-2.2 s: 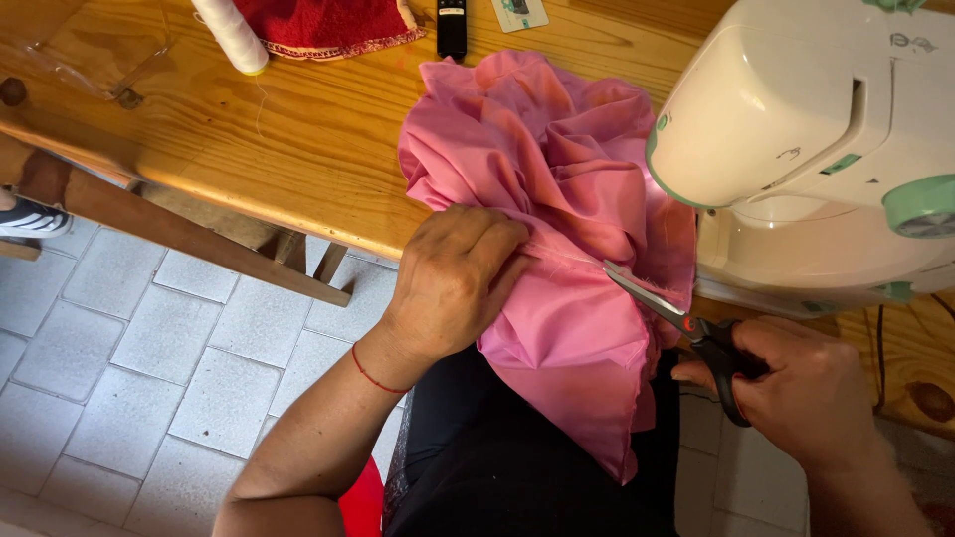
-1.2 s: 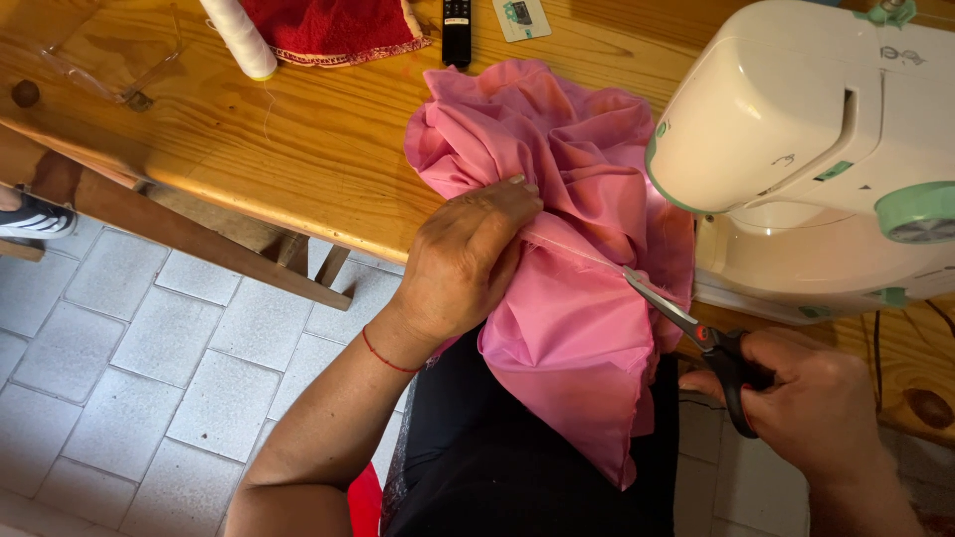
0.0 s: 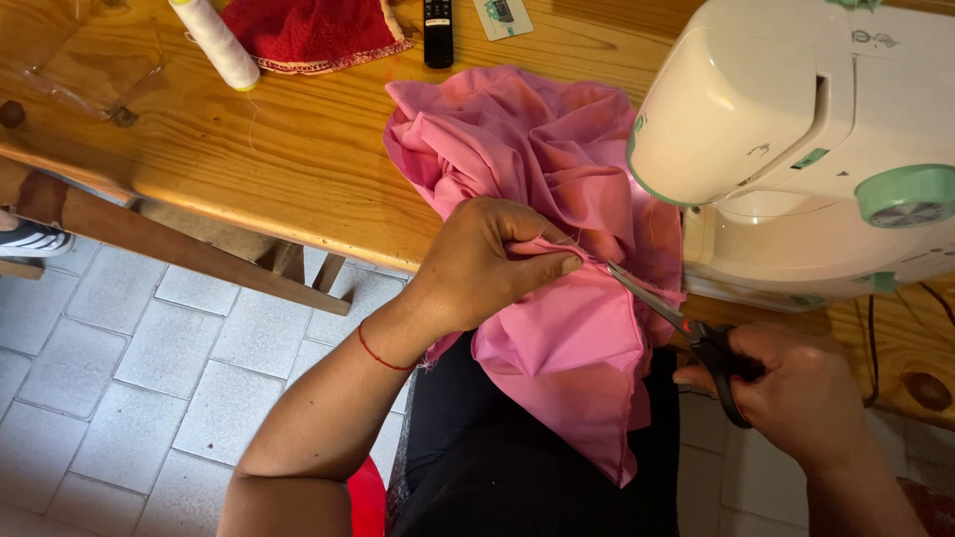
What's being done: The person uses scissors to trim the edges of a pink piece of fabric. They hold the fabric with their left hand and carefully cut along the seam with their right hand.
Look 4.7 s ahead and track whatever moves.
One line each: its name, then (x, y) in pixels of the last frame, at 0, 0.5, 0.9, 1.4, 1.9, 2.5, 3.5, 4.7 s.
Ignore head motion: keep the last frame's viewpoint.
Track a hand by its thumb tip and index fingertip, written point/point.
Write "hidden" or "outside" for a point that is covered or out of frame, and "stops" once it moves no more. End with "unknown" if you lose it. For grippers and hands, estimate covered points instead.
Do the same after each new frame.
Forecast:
black-handled scissors: (691, 328) (682, 332) (678, 329) (680, 333) (677, 330) (663, 325) (651, 316) (665, 316)
left hand: (578, 260)/(581, 261) (580, 255)/(564, 270) (581, 260)/(580, 268) (580, 263)/(582, 264) (590, 276)/(588, 272) (587, 287)/(589, 280) (572, 293)/(589, 284) (565, 269)/(581, 232)
right hand: (680, 380)/(737, 375) (673, 388)/(721, 378) (668, 384)/(725, 377) (671, 384)/(716, 371) (665, 383)/(730, 380) (651, 390)/(717, 369) (639, 382)/(707, 358) (649, 377)/(734, 364)

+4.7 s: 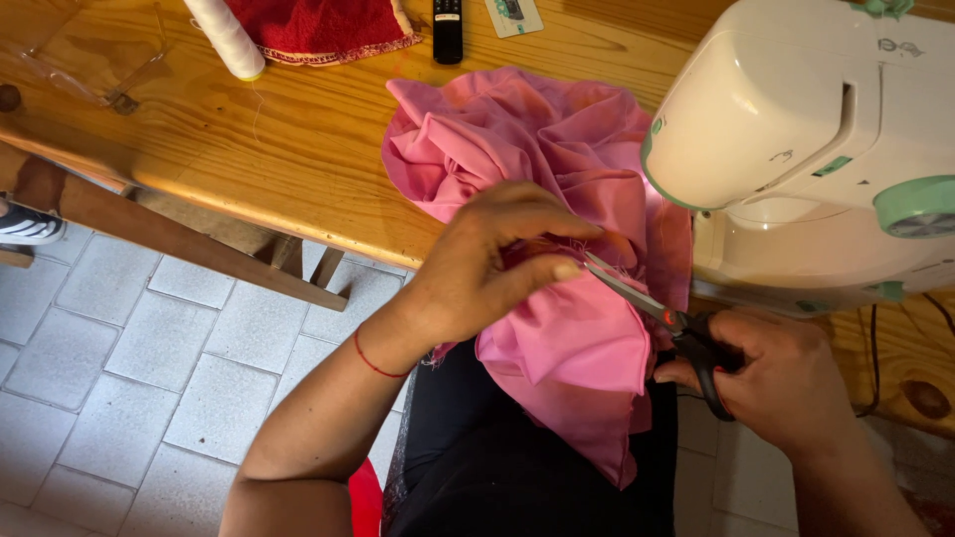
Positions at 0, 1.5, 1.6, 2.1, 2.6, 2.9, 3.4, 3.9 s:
pink fabric: (555, 251) (564, 263) (565, 262) (565, 254) (579, 262) (572, 253) stops
black-handled scissors: (673, 321) (714, 337) (717, 335) (702, 336) (694, 337) (692, 336) (690, 335) (682, 331)
left hand: (582, 272)/(598, 235) (531, 246)/(554, 232) (536, 241)/(549, 236) (597, 265)/(591, 259) (573, 243)/(593, 248) (620, 279)/(614, 262) (622, 281)/(624, 272) (613, 277)/(620, 276)
right hand: (656, 381)/(742, 370) (692, 395)/(751, 391) (695, 392)/(756, 392) (687, 391)/(737, 387) (681, 391)/(714, 373) (679, 391)/(733, 383) (678, 385)/(729, 381) (669, 392)/(735, 376)

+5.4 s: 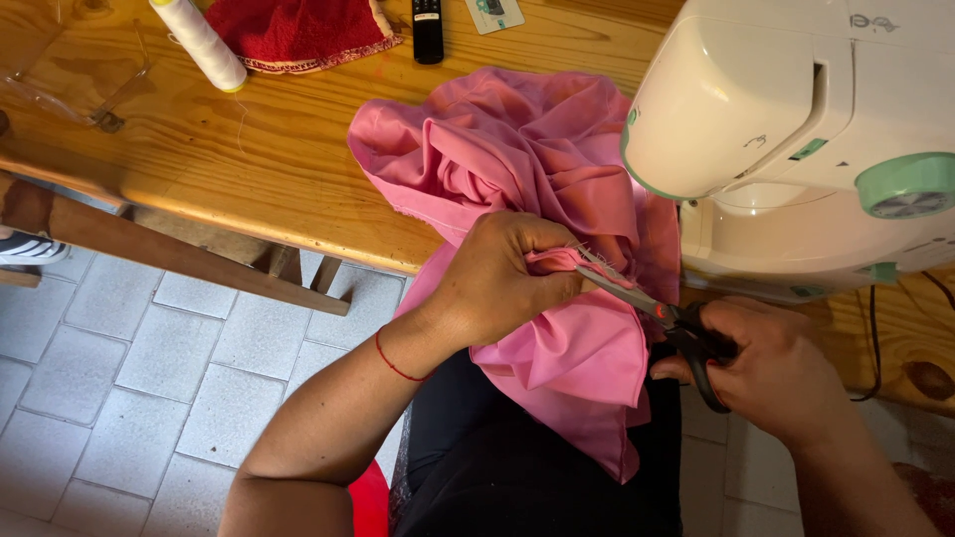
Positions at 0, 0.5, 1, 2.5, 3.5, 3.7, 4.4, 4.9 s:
black-handled scissors: (666, 313) (663, 313) (667, 314) (654, 306) (699, 324) (700, 323) (697, 331) (696, 332)
left hand: (578, 280)/(588, 287) (576, 284)/(586, 291) (574, 272)/(592, 272) (573, 292)/(612, 287) (512, 251)/(523, 222) (498, 243)/(526, 216) (576, 257)/(563, 251) (572, 258)/(581, 254)
right hand: (655, 375)/(727, 359) (651, 371)/(723, 358) (656, 376)/(734, 360) (643, 361)/(710, 343) (684, 378)/(746, 368) (688, 380)/(744, 366) (682, 383)/(737, 375) (680, 383)/(743, 374)

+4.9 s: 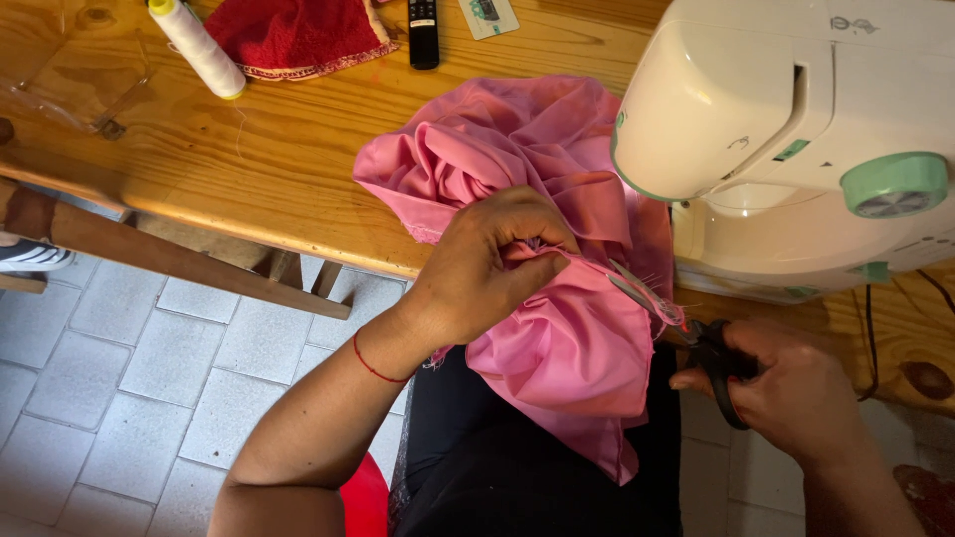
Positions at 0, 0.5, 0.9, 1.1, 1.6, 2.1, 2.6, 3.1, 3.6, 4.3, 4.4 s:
black-handled scissors: (691, 333) (681, 332) (679, 332) (675, 330) (669, 323) (661, 317) stops
left hand: (563, 260)/(571, 256) (601, 283)/(591, 270) (593, 282)/(595, 274) (592, 279)/(596, 276) (582, 279)/(591, 277) (567, 286)/(604, 278) (578, 275)/(590, 278) (579, 278)/(595, 282) (572, 269)/(573, 271) (559, 283)/(552, 293) (564, 280)/(580, 269)
right hand: (675, 384)/(738, 375) (669, 385)/(737, 376) (667, 385)/(732, 376) (663, 386)/(726, 375) (657, 379)/(730, 366) (651, 380)/(726, 358) (657, 373)/(731, 364) (652, 370)/(729, 357) (659, 368)/(737, 360) (652, 368)/(729, 355) (658, 369)/(728, 355)

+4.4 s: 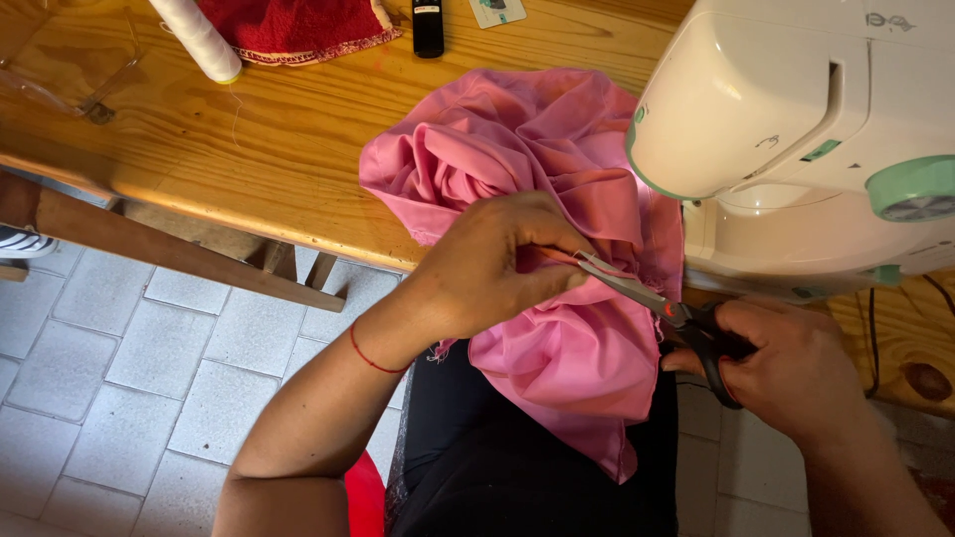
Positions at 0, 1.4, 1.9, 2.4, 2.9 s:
black-handled scissors: (675, 313) (692, 324) (683, 321) stops
left hand: (579, 278)/(596, 267) (570, 262)/(570, 259) (550, 240)/(582, 255) (589, 271)/(592, 267) (591, 274)/(594, 266)
right hand: (666, 368)/(736, 355) (680, 380)/(749, 373) (674, 374)/(744, 369) (670, 374)/(740, 370) (666, 381)/(728, 356)

